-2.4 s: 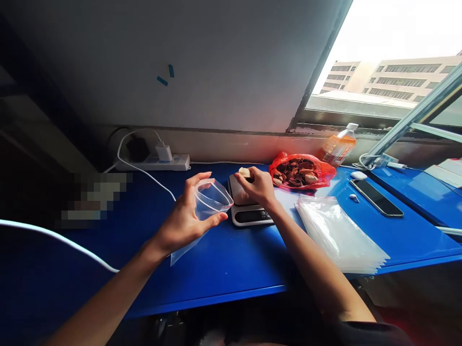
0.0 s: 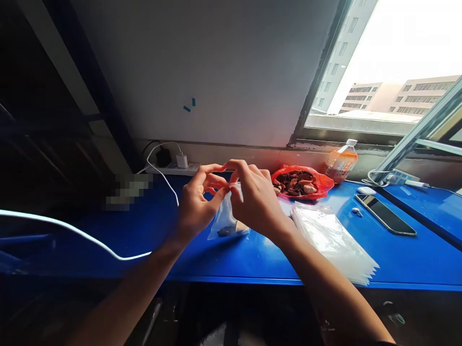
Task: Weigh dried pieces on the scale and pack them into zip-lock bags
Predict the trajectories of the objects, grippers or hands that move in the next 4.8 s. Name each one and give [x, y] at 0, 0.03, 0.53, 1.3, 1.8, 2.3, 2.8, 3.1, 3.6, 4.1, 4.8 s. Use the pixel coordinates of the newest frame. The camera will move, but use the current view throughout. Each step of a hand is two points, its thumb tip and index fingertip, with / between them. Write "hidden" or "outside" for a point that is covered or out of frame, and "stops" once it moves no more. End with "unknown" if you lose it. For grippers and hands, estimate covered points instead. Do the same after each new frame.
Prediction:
clear zip-lock bag: [228, 215] [227, 214] [218, 195] [195, 190] [202, 195] [201, 199] stops
bunch of pale and dark dried pieces: [232, 228] [231, 226] [224, 211] [197, 208] [205, 203] hidden hidden hidden hidden hidden hidden
large dark dried pieces: hidden hidden hidden hidden hidden hidden hidden [285, 160] [277, 170] [247, 179] [258, 184]
left hand: [233, 187]/[224, 167] [232, 186]/[223, 168] [212, 182]/[201, 186] [179, 166]/[178, 163] [212, 193]/[208, 185] [209, 194]/[207, 188] [209, 196]/[208, 190] [209, 196]/[208, 190] [210, 199]/[209, 191] stops
right hand: [239, 188]/[228, 167] [237, 187]/[225, 167] [236, 183]/[224, 167] [325, 176]/[321, 175] [307, 177]/[303, 177] [288, 177]/[282, 175] [284, 175]/[280, 172] [291, 167]/[288, 162] [283, 177]/[281, 176] [252, 184]/[250, 180] [266, 190]/[263, 186]

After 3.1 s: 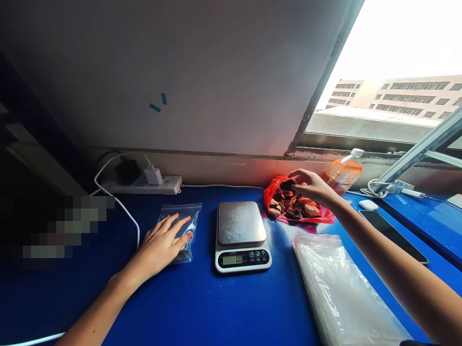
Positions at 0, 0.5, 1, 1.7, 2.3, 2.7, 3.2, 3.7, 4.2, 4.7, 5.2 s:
large dark dried pieces: [288, 185] [284, 212] [242, 224] [256, 226] [245, 223] stops
right hand: [293, 188]/[288, 180] [286, 209]/[284, 206] [246, 219]/[244, 213] [264, 224]/[260, 218] [262, 208]/[261, 203] [263, 206]/[256, 203] [308, 194]/[304, 196] [296, 195]/[290, 194] [284, 195]/[281, 198] [283, 196]/[282, 200] [281, 197]/[281, 200]

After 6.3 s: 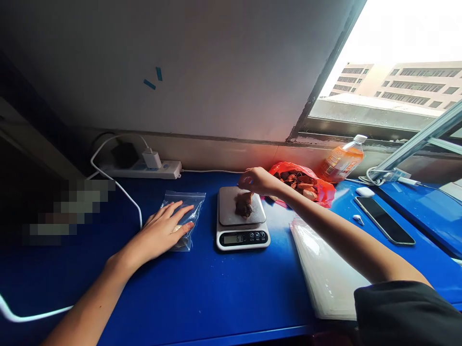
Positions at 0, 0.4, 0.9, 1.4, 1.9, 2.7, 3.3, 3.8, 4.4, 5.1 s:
right hand: [241, 185]/[239, 187] [258, 173]/[256, 175] [287, 175]/[291, 182] [273, 188]/[273, 189] [286, 176]/[284, 175] [280, 180]/[272, 179] [280, 189]/[273, 182] [269, 179]/[256, 174] [295, 166]/[285, 156] [270, 191]/[273, 192]

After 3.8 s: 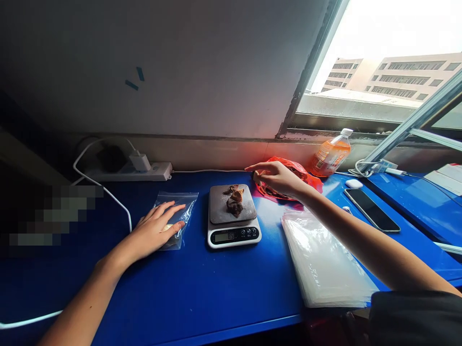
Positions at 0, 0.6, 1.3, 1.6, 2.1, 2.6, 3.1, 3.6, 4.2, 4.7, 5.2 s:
curled brown dried piece: hidden hidden [261, 191] [267, 183] [220, 200] stops
left hand: [184, 220]/[184, 207] [182, 222]/[184, 207] [182, 221]/[184, 206] [182, 222]/[184, 208] [182, 224]/[184, 208] [183, 223]/[185, 207] [184, 223]/[183, 207] [183, 221]/[183, 206] [178, 210]/[178, 195] [174, 209]/[174, 196] [177, 208]/[179, 195]
right hand: [258, 177]/[245, 172] [283, 162]/[273, 153] [262, 189]/[265, 189] [263, 182]/[263, 186] [221, 198]/[224, 202] [293, 175]/[282, 178] [303, 195]/[292, 200] [309, 194]/[300, 196] [310, 217]/[306, 214] [306, 217]/[305, 213] [310, 210]/[303, 212]

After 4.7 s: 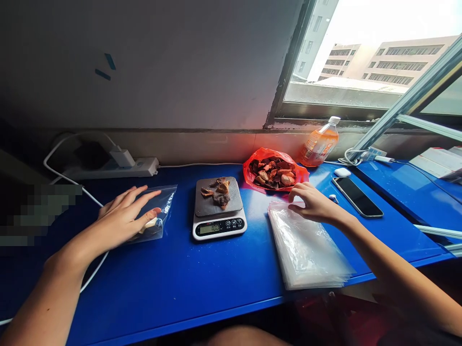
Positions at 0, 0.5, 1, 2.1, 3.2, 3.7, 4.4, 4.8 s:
clear zip-lock bag: [306, 242] [306, 241] [258, 238] [191, 320] [204, 301] [199, 284] [149, 250] [145, 247]
large dark dried pieces: [222, 196] [222, 196] [222, 196] [222, 196] [222, 196] [222, 196] [211, 193] [215, 190]
left hand: [156, 205]/[158, 193] [160, 204]/[163, 191] [190, 217]/[194, 190] [212, 257]/[217, 264] [220, 255]/[228, 264] [225, 301]/[231, 237] [184, 247]/[162, 197] [181, 242]/[162, 194]
right hand: [291, 207]/[290, 204] [294, 201]/[288, 202] [282, 203]/[276, 200] [221, 257]/[229, 254] [245, 250]/[233, 257] [223, 309]/[205, 238] [199, 202]/[203, 192] [204, 195]/[209, 190]

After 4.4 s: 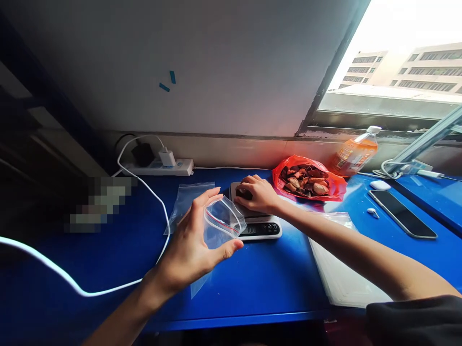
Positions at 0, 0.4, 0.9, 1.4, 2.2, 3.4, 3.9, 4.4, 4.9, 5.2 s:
clear zip-lock bag: [215, 235] [211, 234] [224, 224] [234, 220] [248, 226] [238, 241] [220, 243] [180, 230] [193, 195] [200, 197]
large dark dried pieces: [244, 193] [248, 191] [238, 194] [243, 210] [252, 244] [238, 254] [207, 259] [181, 248] [200, 207] [208, 211]
left hand: [237, 238]/[218, 190] [235, 233]/[216, 189] [249, 220]/[224, 180] [258, 214]/[225, 174] [223, 195]/[215, 184] [221, 211]/[223, 214] [194, 213]/[168, 235] [158, 189]/[139, 186] [176, 166]/[166, 161] [203, 187]/[194, 176]
right hand: [235, 200]/[236, 192] [239, 195]/[243, 190] [229, 175]/[230, 174] [238, 186]/[230, 176] [267, 187]/[267, 203] [252, 215]/[230, 196] [267, 213]/[251, 202] [361, 185]/[360, 166] [380, 209]/[404, 176] [363, 202]/[381, 175]

